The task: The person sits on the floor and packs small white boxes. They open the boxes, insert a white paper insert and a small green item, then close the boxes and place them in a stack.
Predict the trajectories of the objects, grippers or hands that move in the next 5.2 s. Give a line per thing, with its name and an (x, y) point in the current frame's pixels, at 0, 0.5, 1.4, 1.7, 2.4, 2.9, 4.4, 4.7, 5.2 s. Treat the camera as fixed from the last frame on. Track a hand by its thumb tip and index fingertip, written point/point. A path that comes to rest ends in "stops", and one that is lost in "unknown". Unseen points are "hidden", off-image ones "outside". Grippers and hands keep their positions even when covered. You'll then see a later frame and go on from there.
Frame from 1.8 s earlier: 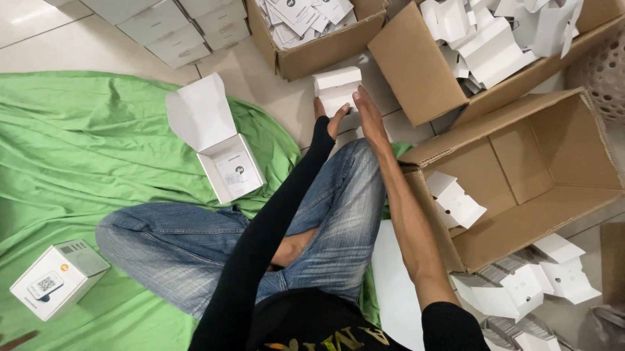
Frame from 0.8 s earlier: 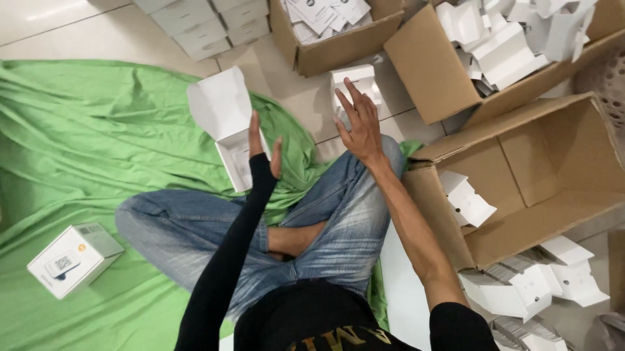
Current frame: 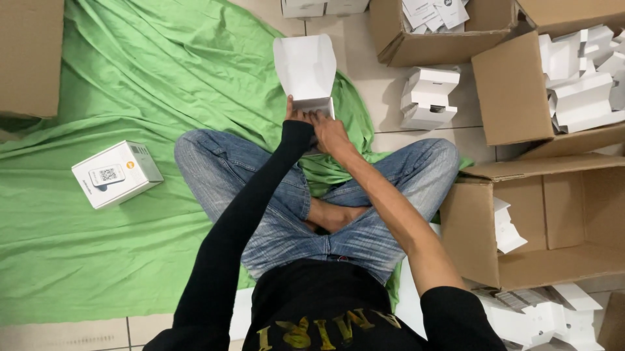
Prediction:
white product box with QR picture: (311, 107) (313, 112) (357, 83) (357, 83) (357, 83) (332, 100) (315, 123) (312, 119) (318, 113)
white leaflet with round logo: (313, 135) (313, 137) (323, 99) (345, 105) (438, 3) stops
left hand: (313, 126)/(307, 111) (311, 129)/(310, 112) (334, 110)/(326, 93) (349, 109)/(344, 94) (355, 52)/(342, 20) (291, 68)/(294, 67) (298, 142)/(291, 140) (299, 142)/(287, 129) (300, 121)/(291, 107)
right hand: (318, 143)/(312, 113) (320, 137)/(317, 112) (343, 104)/(364, 69) (360, 114)/(373, 91) (407, 80)/(415, 58) (357, 75)/(352, 80) (333, 146)/(338, 132) (329, 144)/(338, 127) (339, 122)/(345, 104)

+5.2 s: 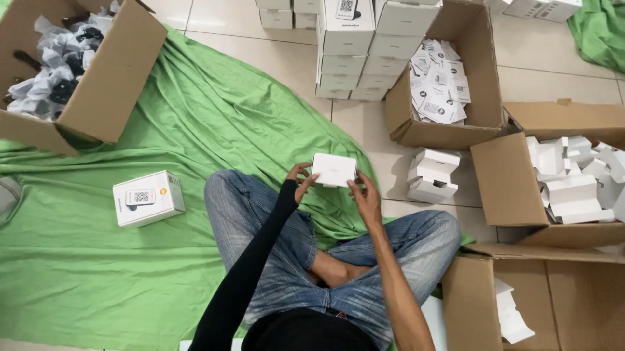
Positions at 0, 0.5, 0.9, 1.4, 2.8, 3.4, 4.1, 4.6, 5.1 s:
white product box with QR picture: (333, 171) (322, 135) (356, 12) (348, 12) stops
white product box with QR picture: (147, 199) (147, 199) (147, 199) (147, 199) (218, 150) (332, 173) (325, 176) (328, 174) (329, 154)
left hand: (316, 177)/(310, 165) (301, 157)/(293, 148) (332, 37)/(322, 16) (294, 83)/(288, 62) (185, 192)/(184, 183) (326, 199)/(324, 196) (322, 198)/(328, 197) (326, 190)/(330, 188) (322, 167)/(324, 147)
right hand: (349, 182)/(355, 170) (346, 158)/(351, 146) (365, 72)/(373, 55) (323, 101)/(325, 83) (247, 165)/(247, 138) (345, 184)/(351, 173) (326, 233)/(325, 220) (324, 211)/(327, 205) (326, 198)/(327, 187)

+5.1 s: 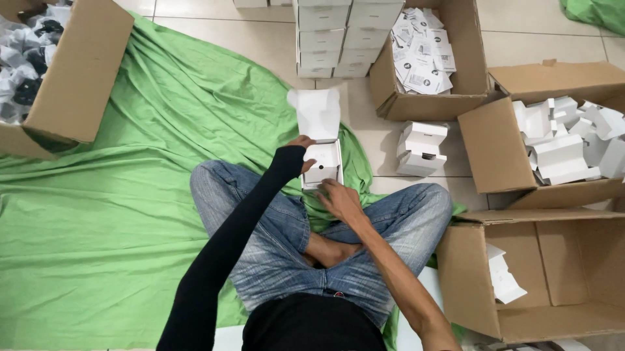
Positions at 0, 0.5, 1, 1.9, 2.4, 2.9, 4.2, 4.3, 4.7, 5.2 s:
white insert with round hole: (321, 164) (323, 164) (328, 157) (447, 205) (578, 310) (526, 311) (509, 286) stops
folded white slotted insert: hidden hidden hidden (324, 172) (324, 172) (324, 172) (327, 163) (326, 160) (325, 161) (398, 175)
left hand: (315, 162)/(314, 141) (306, 178)/(311, 148) (307, 176)/(310, 136) (440, 203)/(455, 165) (546, 290)/(588, 271) (498, 289)/(524, 282) (313, 179)/(320, 160) (316, 176)/(321, 161) (316, 176)/(321, 169) (368, 186)/(372, 170)
right hand: (321, 194)/(321, 182) (341, 173)/(334, 147) (346, 176)/(343, 148) (459, 236)/(475, 198) (587, 348)/outside (543, 344)/(564, 317) (338, 185)/(334, 172) (336, 183)/(332, 174) (338, 175)/(341, 158) (408, 182)/(410, 175)

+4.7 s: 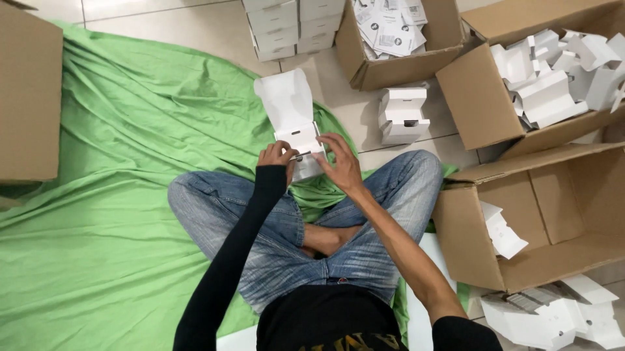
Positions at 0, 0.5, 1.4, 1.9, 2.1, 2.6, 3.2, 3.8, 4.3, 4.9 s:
folded white slotted insert: (300, 144) (377, 145) (410, 103) (413, 102) (411, 104) (404, 112) stops
white leaflet with round logo: hidden (300, 154) (300, 154) (300, 154) (300, 154) (300, 154) (300, 154) (305, 157) (313, 158) (393, 49)
left hand: (293, 163)/(296, 155) (347, 164)/(348, 146) (395, 119)/(388, 112) (416, 118)/(388, 96) (411, 124)/(397, 103) (280, 141)/(272, 123) (297, 150)/(297, 137) (293, 176)/(303, 140) (315, 173)/(311, 145) (385, 67)/(371, 42)
right hand: (314, 159)/(314, 141) (387, 152)/(389, 143) (433, 113)/(444, 101) (424, 107)/(448, 87) (416, 116)/(424, 95) (347, 141)/(342, 127) (313, 165)/(308, 161) (312, 171)/(304, 167) (317, 165)/(327, 149) (412, 72)/(415, 51)

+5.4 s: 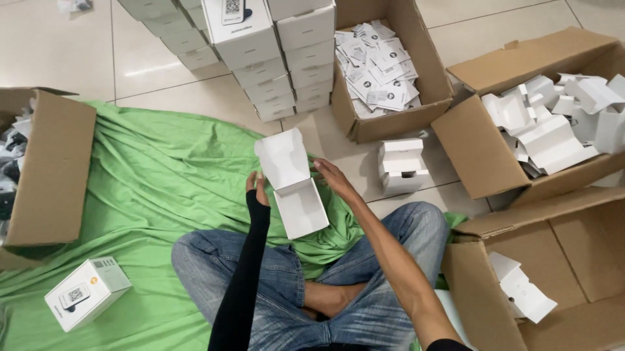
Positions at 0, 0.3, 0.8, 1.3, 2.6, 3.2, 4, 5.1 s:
white product box with QR picture: (296, 193) (294, 191) (298, 210) (295, 207) (295, 198) (298, 208) (276, 183) (235, 19)
left hand: (258, 176)/(251, 168) (267, 185)/(268, 178) (281, 213)/(275, 195) (282, 229)/(273, 218) (280, 229)/(272, 216) (277, 224)/(266, 210) (249, 205)/(253, 195) (207, 128)/(182, 101)
right hand: (315, 164)/(311, 160) (309, 170)/(309, 162) (310, 204)/(313, 183) (317, 227)/(321, 212) (308, 230)/(318, 207) (309, 216)/(315, 199) (288, 225)/(295, 196) (230, 130)/(218, 105)

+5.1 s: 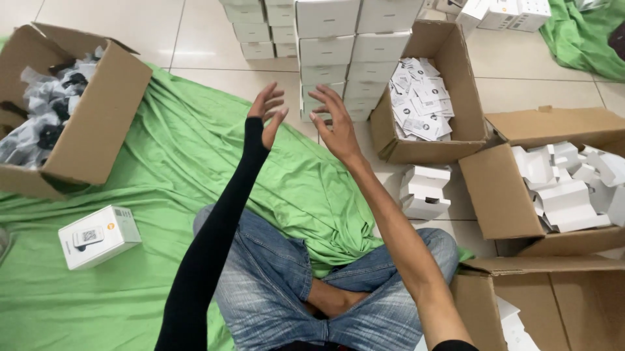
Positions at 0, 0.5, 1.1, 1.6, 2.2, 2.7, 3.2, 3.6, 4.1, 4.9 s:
white product box with QR picture: (99, 236) (99, 236) (134, 244) (219, 164) (314, 206) (321, 209) (319, 203) (322, 199) (316, 194) (318, 192)
left hand: (284, 111)/(272, 83) (105, 243)/(87, 231) (100, 261)/(113, 255) (190, 197)/(178, 188) (312, 224)/(315, 223) (317, 238)/(320, 234) (319, 230)/(321, 225) (317, 221)/(323, 217) (311, 212)/(308, 192) (304, 226)/(306, 191)
right hand: (311, 115)/(309, 92) (175, 215)/(163, 201) (126, 263)/(134, 239) (221, 198)/(232, 177) (331, 223)/(336, 210) (335, 268)/(335, 258) (324, 249)/(328, 241) (326, 235)/(327, 229) (321, 243)/(321, 236) (337, 224)/(330, 200)

